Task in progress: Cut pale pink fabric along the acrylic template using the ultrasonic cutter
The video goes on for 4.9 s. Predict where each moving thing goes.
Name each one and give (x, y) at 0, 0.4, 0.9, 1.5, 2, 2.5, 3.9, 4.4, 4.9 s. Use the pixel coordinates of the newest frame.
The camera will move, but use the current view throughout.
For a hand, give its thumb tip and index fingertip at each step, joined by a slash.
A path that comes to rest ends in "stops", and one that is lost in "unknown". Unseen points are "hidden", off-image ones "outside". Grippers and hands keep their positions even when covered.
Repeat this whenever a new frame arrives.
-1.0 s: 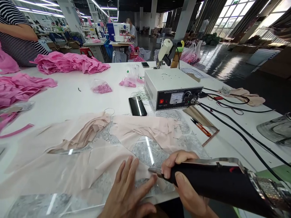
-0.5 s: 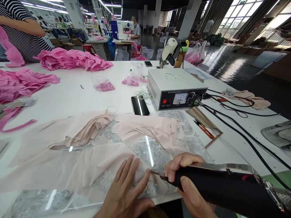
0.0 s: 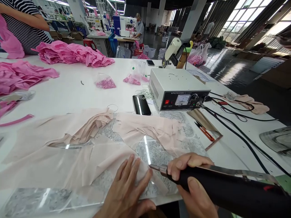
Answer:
black handheld ultrasonic cutter: (225, 189) (209, 177) (204, 174) (238, 196) (251, 217) outside outside outside outside
pale pink fabric piece: (84, 165) (85, 166) (85, 166) (80, 167) (80, 166) (83, 166) (88, 186) stops
left hand: (154, 201)/(151, 171) (157, 204)/(151, 173) (155, 202)/(151, 171) (144, 189)/(147, 171) (140, 154)/(137, 158) (135, 169)/(136, 166) (144, 184)/(149, 186) (143, 182)/(148, 184) (142, 181)/(148, 182)
right hand: (190, 173)/(191, 168) (173, 164)/(174, 157) (171, 161)/(172, 156) (202, 174)/(200, 168) (219, 197)/(215, 191) (221, 198)/(214, 188) (216, 212)/(212, 199) (219, 217)/(214, 203) (218, 216)/(214, 204)

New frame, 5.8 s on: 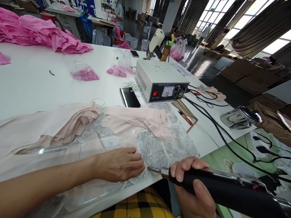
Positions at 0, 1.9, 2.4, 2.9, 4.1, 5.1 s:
black handheld ultrasonic cutter: (221, 189) (222, 191) (216, 185) (211, 180) (217, 180) (207, 175)
pale pink fabric piece: (82, 188) (87, 154) (87, 151) (88, 150) (88, 150) (84, 151)
right hand: (199, 177)/(195, 169) (187, 173)/(186, 167) unknown

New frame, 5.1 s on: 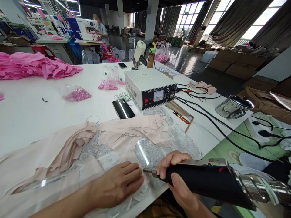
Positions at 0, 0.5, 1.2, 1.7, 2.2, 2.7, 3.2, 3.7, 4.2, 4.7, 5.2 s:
black handheld ultrasonic cutter: (205, 181) (204, 178) (219, 192) (216, 187) (201, 173) (206, 176) (216, 194) (207, 182) (191, 168) (189, 169) (206, 189)
pale pink fabric piece: (82, 177) (82, 175) (91, 171) (90, 171) (89, 172) (86, 178) (86, 179) (80, 180) (79, 180) (86, 177) (84, 180)
left hand: (139, 185)/(145, 181) (139, 184)/(145, 181) (131, 182)/(140, 176) (135, 182)/(141, 177) (136, 183)/(142, 177) (138, 187)/(144, 181) (137, 184)/(142, 175) (135, 184)/(140, 177) (135, 184)/(140, 177) (134, 188)/(140, 180) (133, 178)/(142, 170)
right hand: (174, 171)/(175, 166) (170, 173)/(173, 167) (180, 182)/(180, 178) (181, 180)/(180, 174) (166, 169)/(169, 160) (170, 171)/(173, 165) (175, 188)/(177, 182) (171, 176)/(174, 169) (160, 165)/(164, 157) (159, 167)/(163, 161) (169, 184)/(170, 174)

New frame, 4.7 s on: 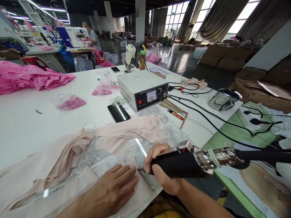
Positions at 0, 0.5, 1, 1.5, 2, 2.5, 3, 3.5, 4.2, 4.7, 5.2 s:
black handheld ultrasonic cutter: (181, 163) (196, 179) (200, 185) (200, 186) (201, 190) (199, 192) (200, 193) (202, 187) (193, 174) (193, 171) (191, 164)
pale pink fabric piece: (84, 183) (82, 187) (78, 202) (78, 198) (78, 197) (79, 195) (78, 198) (77, 200) stops
left hand: (133, 189)/(139, 180) (132, 179)/(140, 171) (135, 176)/(135, 165) (135, 181)/(136, 170) (133, 189)/(129, 178) (130, 175)/(128, 181) (134, 186)/(133, 180) (133, 197)/(137, 183) (135, 202)/(137, 183) (135, 202)/(136, 184) (134, 206)/(137, 184)
right hand: (153, 165)/(156, 159) (163, 180)/(163, 171) (167, 182)/(166, 173) (167, 185)/(166, 175) (167, 187)/(165, 177) (167, 191)/(165, 180) (172, 185)/(164, 179) (173, 185)/(166, 179) (160, 170)/(161, 166) (157, 169)/(158, 167) unknown

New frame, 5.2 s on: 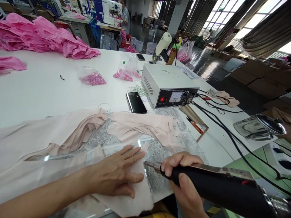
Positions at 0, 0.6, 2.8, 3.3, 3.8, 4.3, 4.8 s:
black handheld ultrasonic cutter: (219, 189) (217, 180) (208, 179) stops
pale pink fabric piece: (81, 173) (83, 171) outside outside outside (2, 217) outside
left hand: (134, 200)/(140, 179) (133, 200)/(141, 179) (128, 198)/(121, 209) (39, 197)/(32, 205) (13, 189)/(26, 192) (2, 188)/(19, 190) outside/(17, 194)

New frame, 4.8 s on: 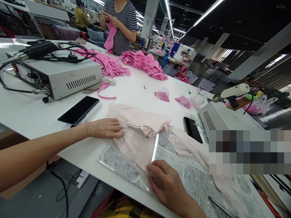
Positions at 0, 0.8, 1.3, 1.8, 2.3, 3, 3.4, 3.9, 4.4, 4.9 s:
pale pink fabric piece: (135, 148) (135, 151) (136, 154) (148, 143) (148, 117) (146, 116) stops
pale pink fabric piece: (200, 154) (200, 154) (200, 154) (200, 154) (200, 154) (200, 154) (200, 154) (207, 154) (225, 158) (200, 158)
left hand: (120, 131)/(121, 137) (114, 148)/(126, 146) (122, 156)/(122, 161) (123, 135)/(123, 139) (140, 106)/(138, 108) (170, 121)/(173, 116) (162, 130)/(164, 124) (184, 137)/(185, 132) (197, 136)/(194, 134) (171, 158)/(160, 159)
right hand: (153, 173)/(147, 170) (149, 191)/(145, 180) (152, 191)/(145, 192) (173, 144)/(169, 148) (166, 110)/(168, 108) (211, 164)/(206, 159) (209, 170)/(203, 166) (221, 184)/(215, 180) (216, 175)/(219, 162) (201, 171)/(194, 162)

